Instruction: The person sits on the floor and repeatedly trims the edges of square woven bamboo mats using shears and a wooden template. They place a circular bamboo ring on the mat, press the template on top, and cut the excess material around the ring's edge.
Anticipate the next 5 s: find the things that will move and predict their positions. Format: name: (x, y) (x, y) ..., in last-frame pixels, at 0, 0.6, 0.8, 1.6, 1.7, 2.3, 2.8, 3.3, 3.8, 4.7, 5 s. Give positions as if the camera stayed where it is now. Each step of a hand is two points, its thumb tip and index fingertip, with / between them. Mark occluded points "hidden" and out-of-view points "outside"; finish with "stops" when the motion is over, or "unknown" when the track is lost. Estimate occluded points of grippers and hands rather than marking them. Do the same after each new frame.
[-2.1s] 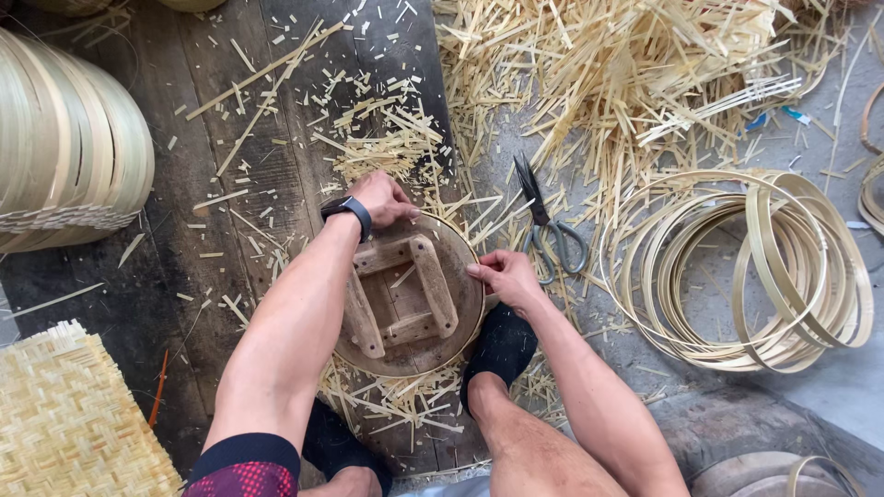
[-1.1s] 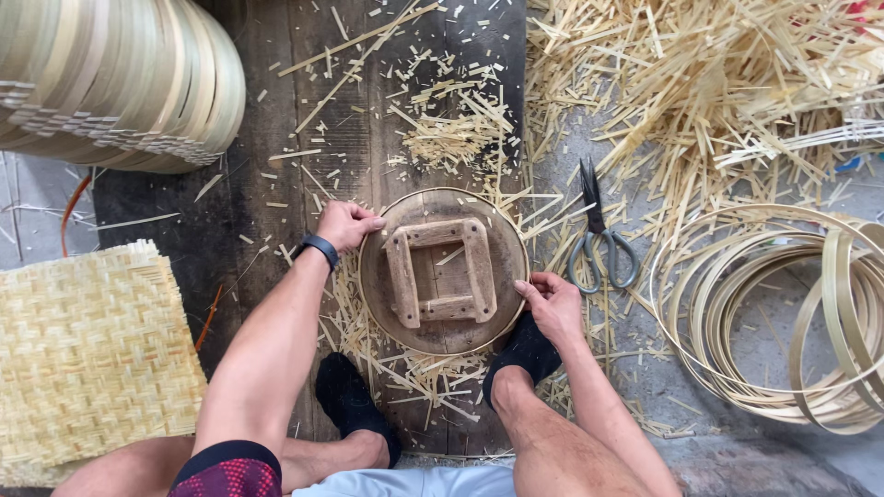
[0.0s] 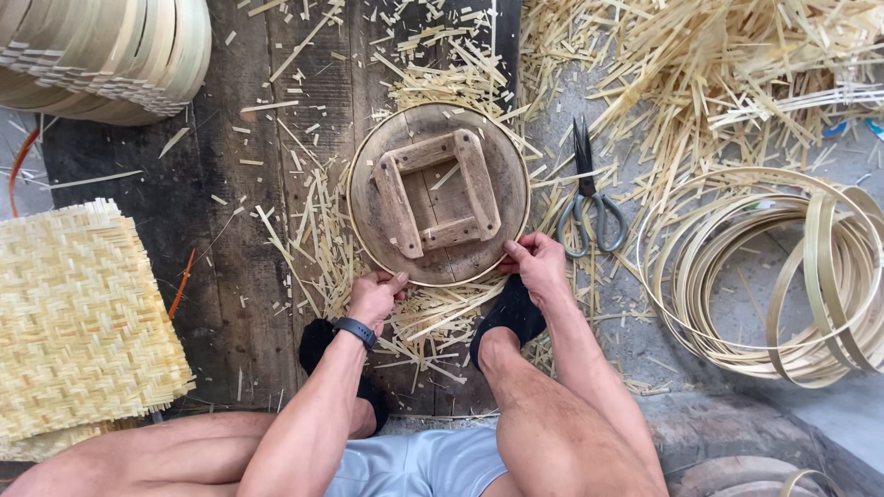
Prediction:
round wooden template with square handle: (438, 195) (438, 195) (456, 175) (527, 227) (533, 232) (452, 232) (379, 231) stops
round woven bamboo tray: (438, 195) (437, 185) (416, 134) (372, 138) (392, 162) (422, 177) (404, 4) hidden hidden outside outside
left hand: (407, 275)/(402, 281) (382, 231)/(365, 233) (388, 227)/(359, 209) (218, 83)/(254, 138) (261, 95)/(272, 156) (494, 270)/(489, 226) (328, 142)/(333, 128) unknown
right hand: (508, 242)/(512, 246) (434, 199)/(456, 159) (469, 154)/(447, 148) (548, 214)/(501, 204) (549, 212)/(495, 207) (533, 235)/(526, 238) (539, 250)/(549, 238) (542, 240)/(547, 232) (548, 238)/(551, 230) (550, 231)/(553, 223) (548, 229)/(551, 222)

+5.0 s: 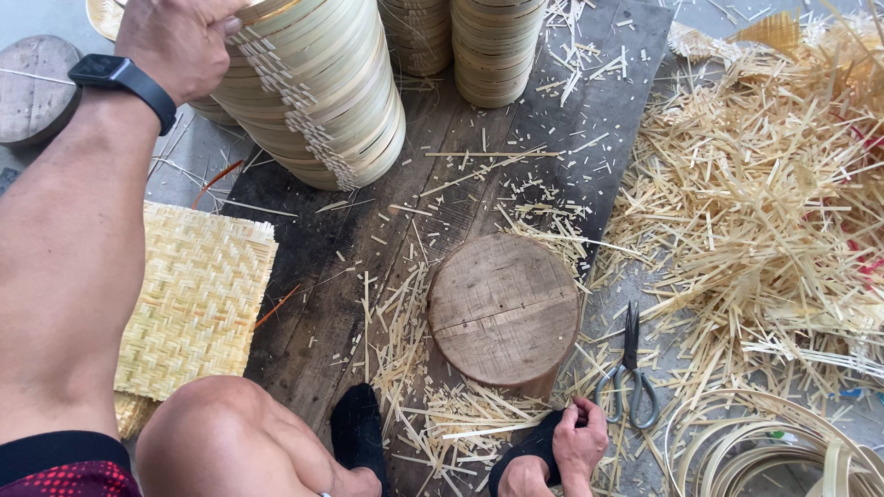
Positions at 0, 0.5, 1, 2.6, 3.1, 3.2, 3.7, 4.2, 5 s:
left hand: (226, 16)/(253, 13) (239, 27)/(255, 8) outside/(236, 11) (244, 0)/(250, 9) outside/(257, 6) outside/(259, 7) (193, 85)/(181, 72) (254, 322)/(222, 299) (251, 360)/(195, 334)
right hand: (574, 406)/(578, 401) (575, 404)/(578, 399) (574, 403)/(578, 397) (578, 398)/(581, 393) (578, 397)/(582, 392) (578, 397)/(581, 392) (585, 392)/(589, 388) (592, 386)/(594, 385) (587, 381)/(591, 374)

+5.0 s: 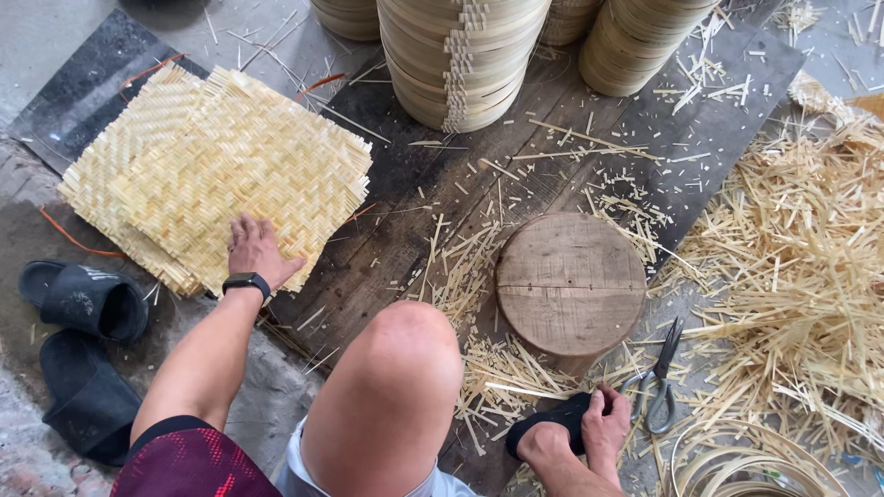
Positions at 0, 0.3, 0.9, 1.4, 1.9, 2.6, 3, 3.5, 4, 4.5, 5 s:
square woven bamboo mat: (242, 179) (243, 175) (272, 97) (271, 165) (289, 164) (304, 71) (581, 264) (562, 305) (558, 310) (607, 339) (562, 301)
left hand: (304, 258)/(261, 214) (293, 250)/(283, 224) (240, 145)/(243, 140) (326, 208)/(330, 210) (388, 229)/(350, 176) (289, 133)/(280, 143) (527, 312)/(530, 296) (509, 300)/(500, 281) (490, 275)/(481, 268) (561, 374)/(566, 369) (493, 275)/(484, 263)
right hand: (600, 391)/(604, 386) (596, 395)/(601, 387) (599, 397)/(604, 389) (594, 398)/(599, 391) (590, 402)/(596, 395) (590, 406)/(594, 400) (620, 401)/(607, 390) (595, 383)/(596, 378) (575, 365)/(620, 348) (532, 345)/(559, 316) (528, 343)/(556, 312)

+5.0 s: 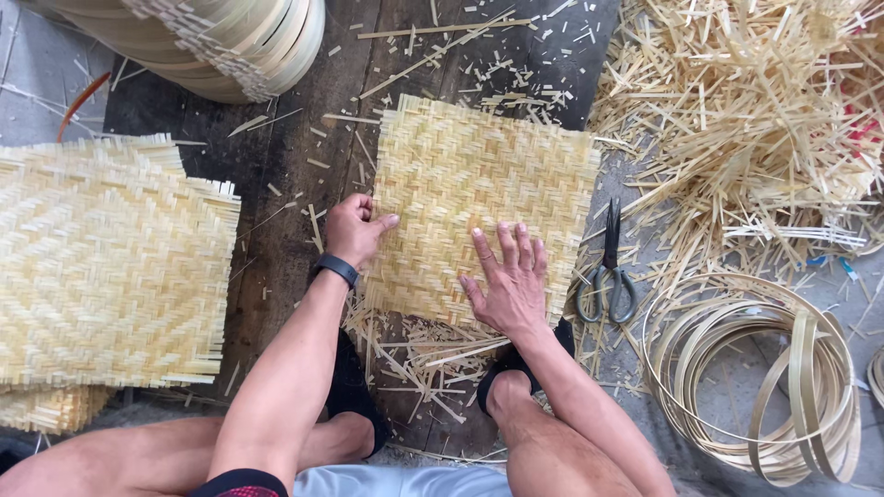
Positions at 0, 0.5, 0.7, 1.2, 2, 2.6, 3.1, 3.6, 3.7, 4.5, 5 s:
thin bamboo ring: hidden hidden (788, 377) (768, 386) (564, 251) (514, 270) (484, 227) (487, 226) (487, 225) (484, 229) (484, 232)
left hand: (395, 218)/(379, 208) (394, 213)/(377, 198) (404, 207)/(379, 184) (397, 196)/(354, 170) (432, 180)/(459, 200) (380, 172)/(395, 199) (395, 212)/(388, 202) (403, 219)/(392, 209) (404, 217)/(394, 209) (402, 219)/(393, 214) (401, 218)/(391, 204)
right hand: (462, 279)/(477, 231) (621, 290)/(652, 271) (773, 378)/(839, 386) (861, 447)/(868, 444) (763, 330)/(807, 265) (664, 257)/(656, 215) (578, 246)/(589, 224) (576, 247)/(583, 234) (573, 247)/(580, 234) (570, 251)/(576, 241) (527, 276)/(564, 231)

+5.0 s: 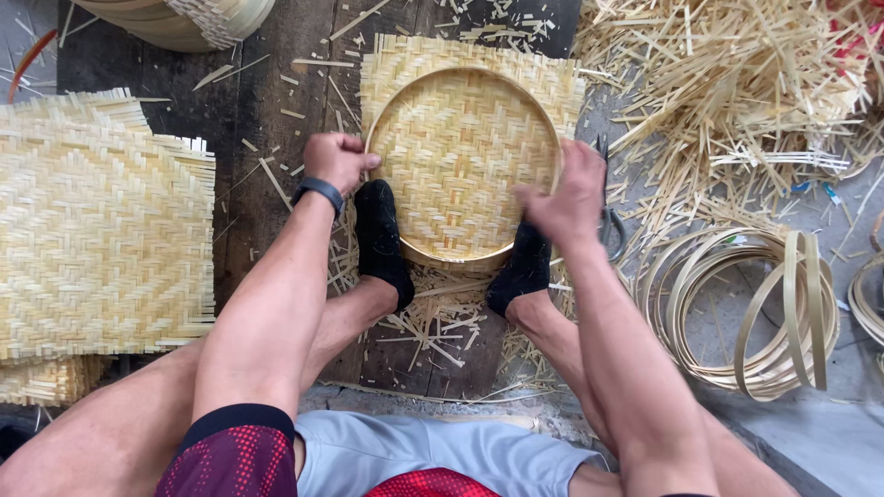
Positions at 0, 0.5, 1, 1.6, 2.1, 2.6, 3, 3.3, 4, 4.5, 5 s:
square woven bamboo mat: (466, 157) (477, 158) (474, 156) (462, 165) (461, 174) (462, 177) (463, 175) (466, 172) (469, 161) (472, 164) (497, 163)
thin bamboo ring: (464, 164) (476, 164) (472, 163) (463, 164) (462, 173) (463, 176) (470, 175) (472, 173) (469, 162) (472, 165) (497, 165)
left hand: (377, 156)/(365, 142) (472, 82)/(468, 80) (473, 78)/(472, 69) (471, 69)/(460, 85) (465, 75)/(451, 91) (467, 81)/(456, 93) (458, 71)/(435, 58) (390, 111)/(385, 124) (412, 107)/(396, 115) (389, 117)/(369, 114) (374, 127)/(370, 138)
right hand: (511, 204)/(545, 155) (448, 241)/(434, 199) (416, 246)/(432, 200) (498, 75)/(498, 83) (533, 109)/(523, 142) (525, 95)/(522, 132) (465, 49)/(462, 53) (401, 94)/(447, 113) (417, 221)/(414, 173) (437, 228)/(439, 190) (620, 180)/(625, 171)

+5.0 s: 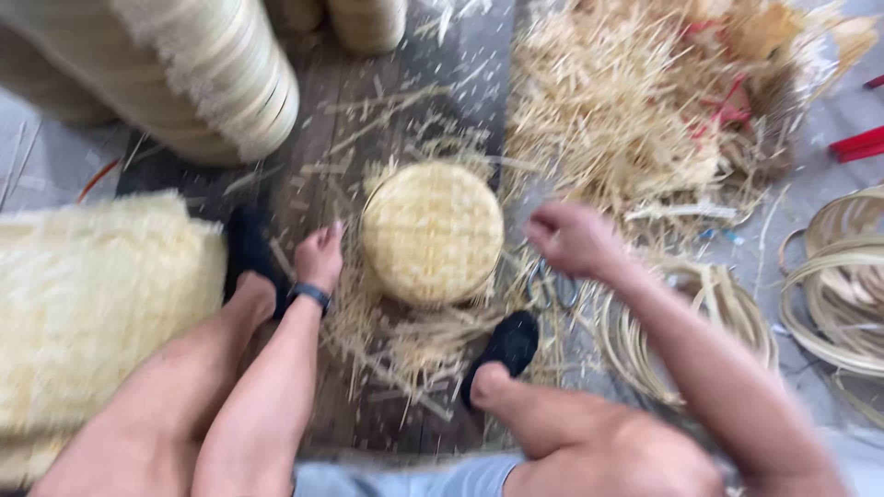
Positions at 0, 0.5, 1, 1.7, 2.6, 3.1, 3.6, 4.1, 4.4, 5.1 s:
round wooden template with square handle: hidden hidden (439, 242) (438, 250) (436, 260) (432, 256) stops
square woven bamboo mat: (432, 232) (440, 220) (442, 238) (444, 242) (440, 252) (435, 245) stops
thin bamboo ring: (432, 233) (439, 222) (445, 237) (445, 242) (441, 253) (437, 248) stops
metal shears: (555, 286) (555, 286) (555, 286) (555, 286) (540, 277) (501, 241) (493, 237) (499, 245) stops
left hand: (337, 223)/(336, 233) (351, 200)/(360, 214) (361, 218)/(375, 220) (419, 268)/(405, 232) (478, 272)/(451, 223) (472, 280)/(451, 226) (458, 290)/(456, 233) (436, 306)/(457, 252) (475, 269)/(431, 241) (460, 297)/(442, 244)
right hand: (529, 229)/(534, 223) (529, 205)/(504, 209) (527, 222)/(507, 219) (456, 250)/(458, 209) (539, 307)/(547, 298) (512, 260)/(530, 246) (502, 246)/(520, 237) (508, 245)/(525, 246) (504, 250)/(524, 236) (514, 250)/(526, 250)

